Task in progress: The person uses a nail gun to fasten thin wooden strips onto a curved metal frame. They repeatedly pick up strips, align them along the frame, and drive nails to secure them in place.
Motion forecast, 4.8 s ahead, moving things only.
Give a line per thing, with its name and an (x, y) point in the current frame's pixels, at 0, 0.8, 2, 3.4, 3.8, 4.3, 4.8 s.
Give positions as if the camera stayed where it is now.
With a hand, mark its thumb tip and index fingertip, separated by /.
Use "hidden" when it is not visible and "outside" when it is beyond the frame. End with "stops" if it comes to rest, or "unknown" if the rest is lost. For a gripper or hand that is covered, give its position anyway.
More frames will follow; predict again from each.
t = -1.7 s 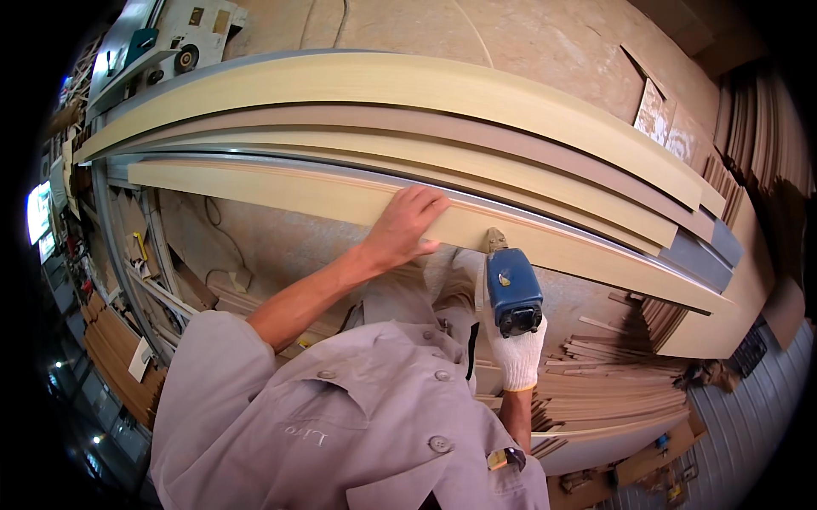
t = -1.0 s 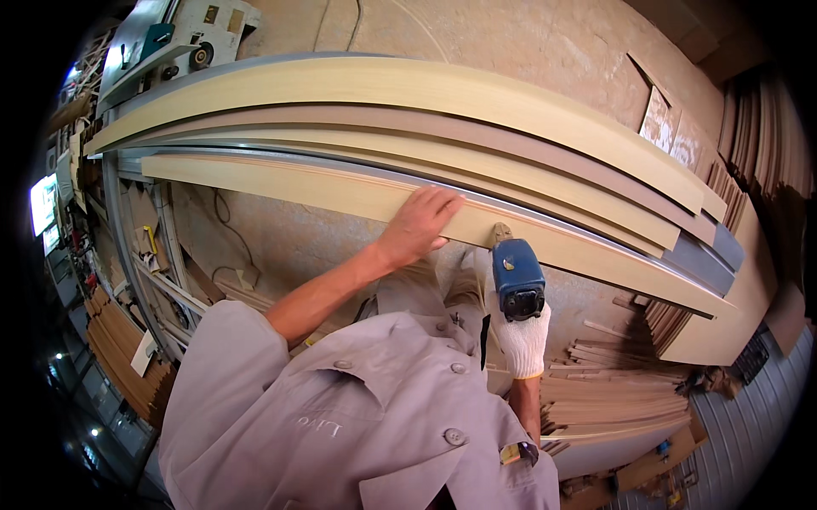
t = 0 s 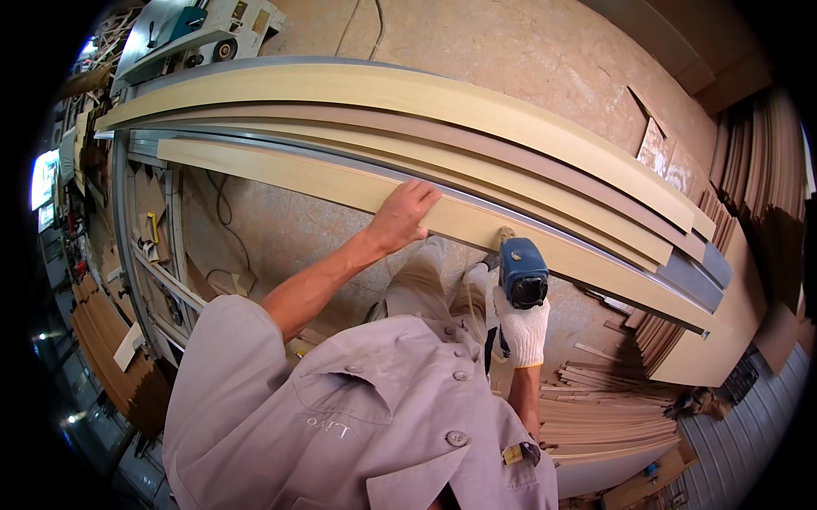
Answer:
blue pneumatic nail gun: (521, 270) (520, 269) (609, 293) (641, 318) (532, 268) (552, 275) (595, 297)
left hand: (422, 228)/(437, 196) (417, 226)/(432, 195) (402, 216)/(419, 186) (403, 212)/(419, 179) (413, 212)/(431, 185) (409, 209)/(428, 182) (398, 209)/(419, 181)
right hand: (498, 289)/(504, 289) (504, 287)/(508, 287) (597, 307)/(594, 309) (627, 322)/(629, 317) (519, 289)/(521, 282) (540, 296)/(540, 291) (583, 313)/(579, 314)

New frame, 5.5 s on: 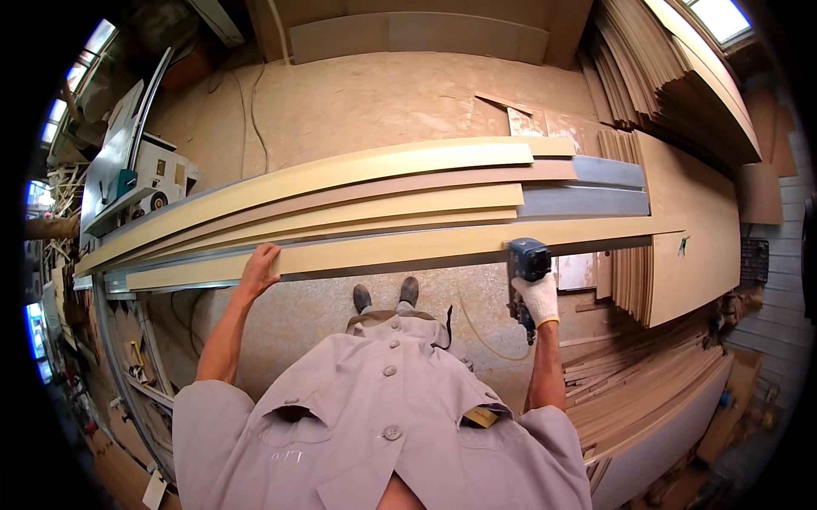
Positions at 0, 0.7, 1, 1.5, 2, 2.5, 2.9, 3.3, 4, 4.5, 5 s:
blue pneumatic nail gun: (527, 263) (456, 268) (352, 276) (257, 281) (259, 276) (283, 278) (314, 275) (340, 271) (243, 292) (271, 291) (302, 287)
left hand: (277, 278)/(279, 250) (287, 277)/(288, 248) (228, 285)/(225, 258) (203, 288)/(201, 266) (202, 286)/(200, 266) (199, 287)/(197, 267) stops
right hand: (515, 282)/(517, 283) (442, 286)/(446, 283) (341, 292)/(345, 290) (250, 300)/(255, 298) (252, 295)/(258, 296) (276, 295)/(284, 300) (306, 296)/(311, 297) (331, 288)/(336, 293) (242, 309)/(249, 304) (265, 307)/(274, 301) (294, 302)/(307, 296)

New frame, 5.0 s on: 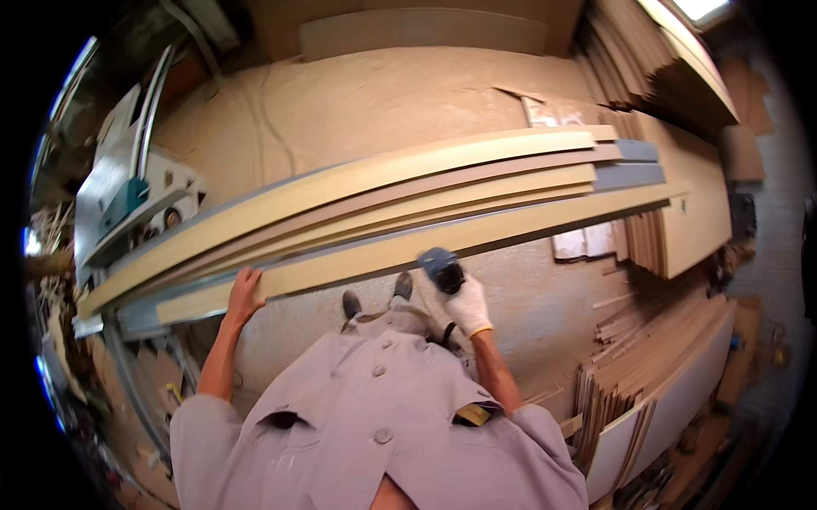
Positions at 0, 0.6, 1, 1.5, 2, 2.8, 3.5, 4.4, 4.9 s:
blue pneumatic nail gun: (440, 270) (489, 265) (439, 280) (309, 298) (268, 302) (269, 301) (263, 301) (264, 300) (282, 296)
left hand: (262, 300)/(261, 273) (264, 299)/(262, 273) (270, 297)/(268, 270) (206, 315)/(200, 289) (194, 316)/(190, 296) stops
right hand: (436, 287)/(444, 279) (477, 282)/(480, 282) (427, 300)/(431, 297) (302, 315)/(306, 315) (264, 321)/(269, 319) (263, 323)/(270, 318) (257, 321)/(263, 319) (258, 320)/(264, 318) (276, 315)/(283, 317)

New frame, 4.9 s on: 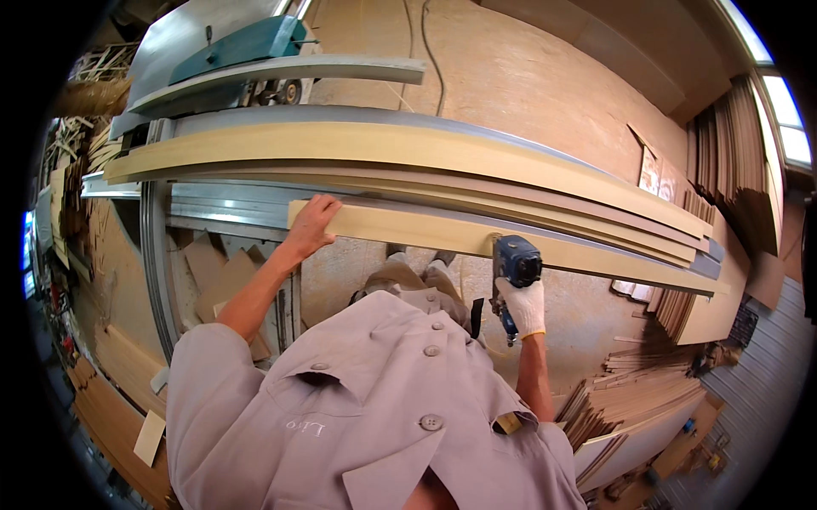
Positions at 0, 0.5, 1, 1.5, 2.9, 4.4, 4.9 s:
blue pneumatic nail gun: (516, 263) (549, 266) (584, 274) (492, 268) (558, 283) (409, 238) (447, 247)
left hand: (330, 234)/(339, 206) (322, 231)/(332, 204) (320, 231)/(329, 201) (331, 229)/(340, 201) (329, 231)/(339, 200) (312, 231)/(316, 192) (304, 228)/(309, 190)
right hand: (503, 279)/(503, 282) (538, 280)/(536, 286) (571, 287)/(572, 288) (480, 287)/(484, 279) (540, 291)/(542, 289) (392, 258)/(398, 257) (430, 266)/(433, 261)

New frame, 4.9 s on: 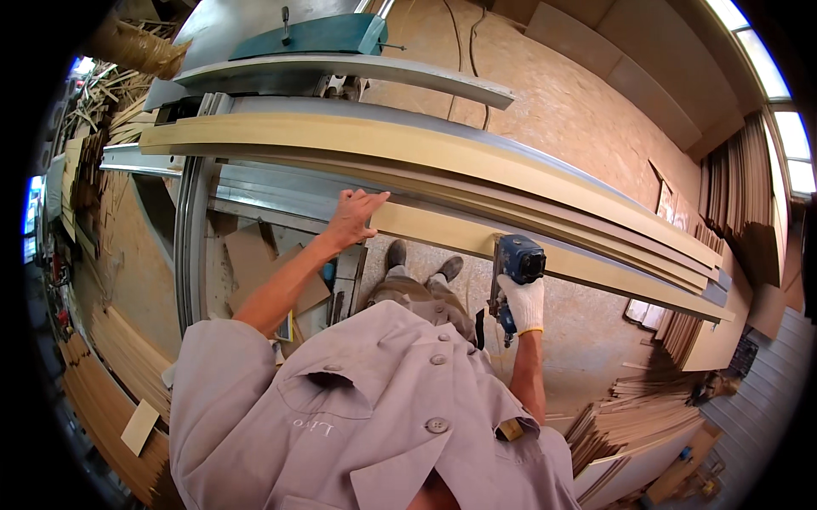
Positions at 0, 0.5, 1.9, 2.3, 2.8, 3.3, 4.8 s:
blue pneumatic nail gun: (520, 261) (544, 270) (497, 274) (526, 284) (536, 288) (541, 301) (427, 221)
left hand: (373, 231)/(387, 193) (369, 231)/(384, 193) (374, 229)/(388, 194) (370, 227)/(386, 193) (369, 229)/(385, 193) (379, 232)/(391, 196) (393, 237)/(401, 204)
right hand: (503, 278)/(505, 274) (529, 281)/(529, 280) (482, 287)/(484, 287) (511, 296)/(512, 299) (518, 301)/(522, 298) (522, 307)/(529, 304) (412, 249)/(420, 242)

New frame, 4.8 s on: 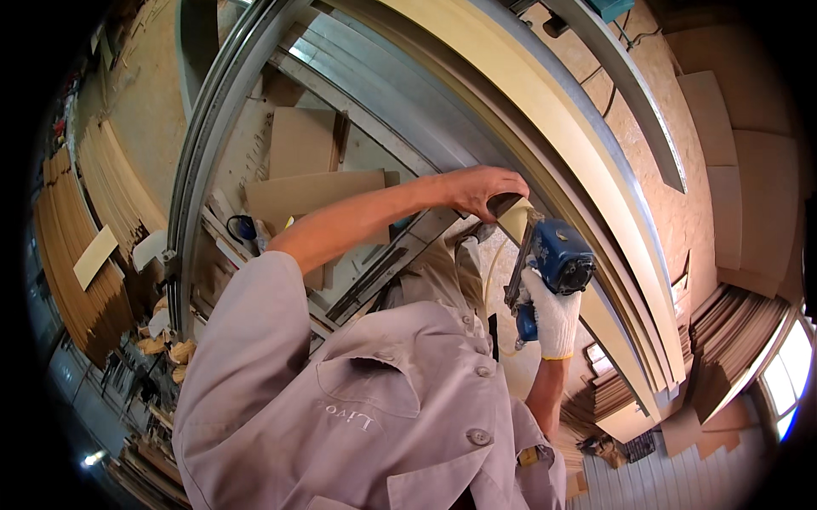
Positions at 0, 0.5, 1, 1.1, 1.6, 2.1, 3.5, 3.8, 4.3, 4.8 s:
blue pneumatic nail gun: (557, 256) (552, 256) (544, 257) (535, 266) (531, 271) (549, 264) (542, 288) (559, 266) (561, 327) (568, 354)
left hand: (495, 224)/(527, 198) (494, 222)/(527, 198) (491, 222)/(526, 198) (492, 220)/(526, 198) (492, 217)/(527, 198) (493, 220)/(525, 198) (466, 215)/(474, 183) (449, 236)/(455, 215) (484, 238)/(500, 210) (508, 228)/(542, 220)
right hand: (528, 275)/(534, 266) (522, 274)/(534, 262) (516, 277)/(526, 265) (509, 285)/(520, 272) (504, 288)/(515, 279) (526, 276)/(533, 270) (519, 302)/(524, 297) (537, 279)/(533, 282) (540, 334)/(540, 333) (553, 363)/(554, 357)

